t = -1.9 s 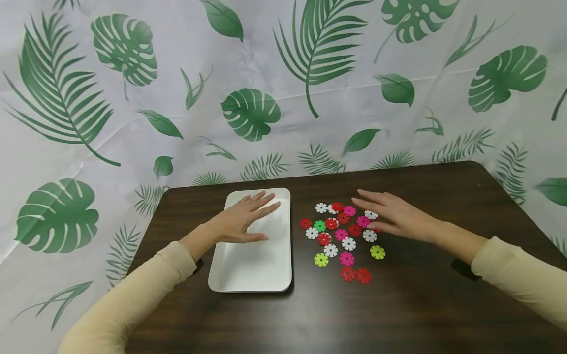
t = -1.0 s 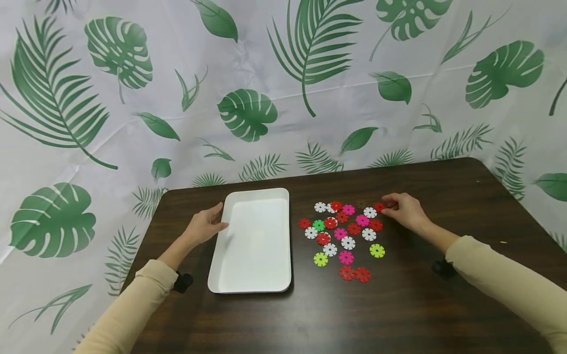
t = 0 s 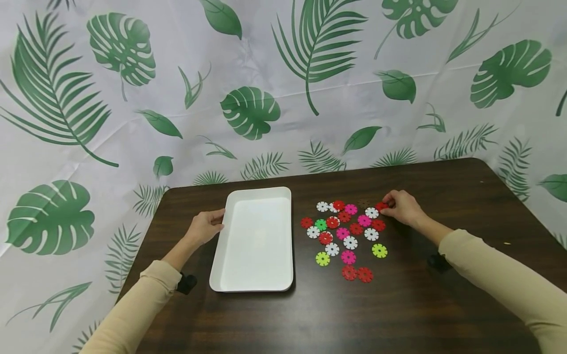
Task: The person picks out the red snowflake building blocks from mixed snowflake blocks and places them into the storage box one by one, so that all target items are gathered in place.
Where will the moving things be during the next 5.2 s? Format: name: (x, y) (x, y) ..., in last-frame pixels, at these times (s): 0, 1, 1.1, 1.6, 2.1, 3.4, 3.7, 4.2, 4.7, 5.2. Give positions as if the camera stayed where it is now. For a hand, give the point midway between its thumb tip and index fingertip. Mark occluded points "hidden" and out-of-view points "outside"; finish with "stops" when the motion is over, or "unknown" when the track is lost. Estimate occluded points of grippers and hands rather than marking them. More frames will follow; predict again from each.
red snowflake block: (382, 206) (381, 206) (381, 206) (380, 204) (343, 191) (244, 210) (241, 211) (243, 216) stops
right hand: (386, 207) (385, 207) (385, 206) (385, 200) (348, 188) (249, 207) stops

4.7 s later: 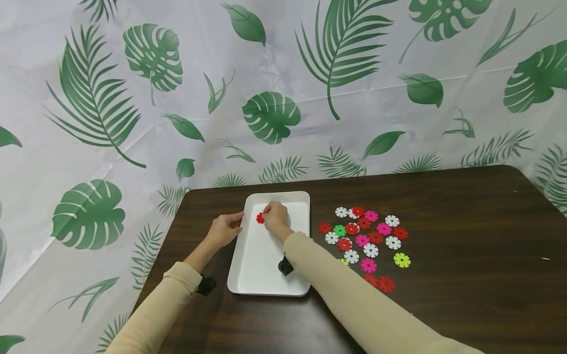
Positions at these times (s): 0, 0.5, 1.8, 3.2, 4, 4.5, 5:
right hand: (268, 214) (268, 214) (270, 206) (333, 193) (391, 207) (404, 218) (408, 226)

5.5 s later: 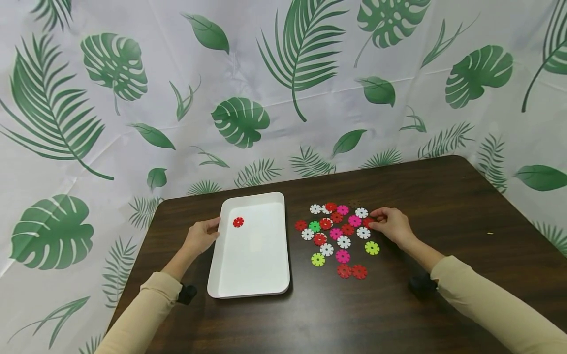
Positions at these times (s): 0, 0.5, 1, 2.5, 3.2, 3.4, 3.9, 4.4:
red snowflake block: (369, 223) (369, 222) (369, 222) (371, 221) (372, 220) (371, 217) (350, 208) (320, 203)
right hand: (373, 220) (372, 221) (372, 221) (375, 219) (377, 216) (375, 213) (352, 205) (322, 200)

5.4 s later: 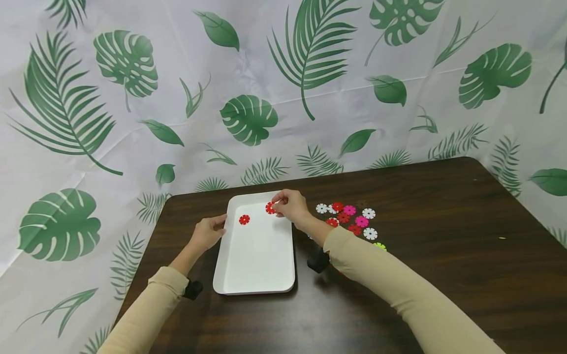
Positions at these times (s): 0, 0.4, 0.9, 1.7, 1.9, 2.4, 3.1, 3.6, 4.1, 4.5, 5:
red snowflake block: (271, 208) (256, 214) (248, 224) (240, 232) stops
right hand: (275, 205) (261, 211) (252, 220) (245, 228) (245, 227) (246, 228) (247, 226) (248, 227) (248, 226) (247, 225) (247, 217)

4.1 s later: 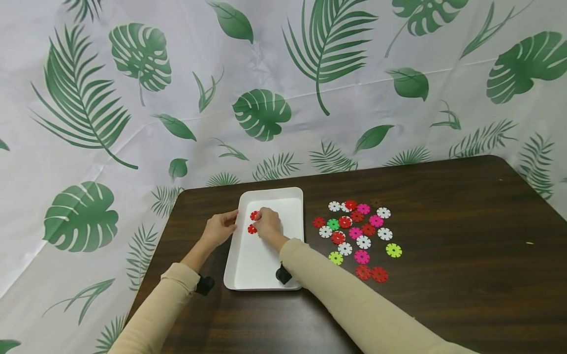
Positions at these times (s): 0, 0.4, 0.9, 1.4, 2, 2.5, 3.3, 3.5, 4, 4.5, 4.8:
right hand: (259, 223) (258, 222) (259, 214) (272, 201) (319, 187) (348, 193) (354, 201) stops

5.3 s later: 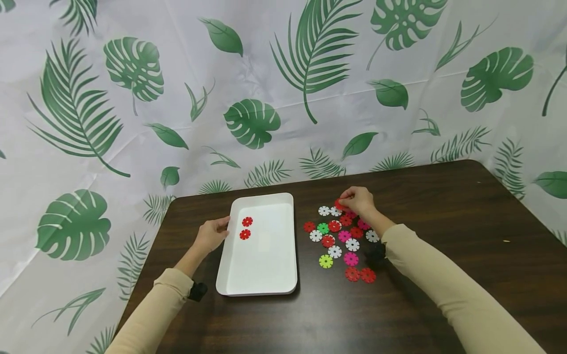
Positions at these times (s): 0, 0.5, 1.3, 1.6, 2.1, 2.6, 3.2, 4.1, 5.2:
red snowflake block: (341, 205) (311, 202) (253, 227) (246, 238) (243, 244) stops
right hand: (343, 200) (313, 198) (257, 222) (249, 234) (244, 240) (244, 241) (245, 241) (245, 237) (261, 217)

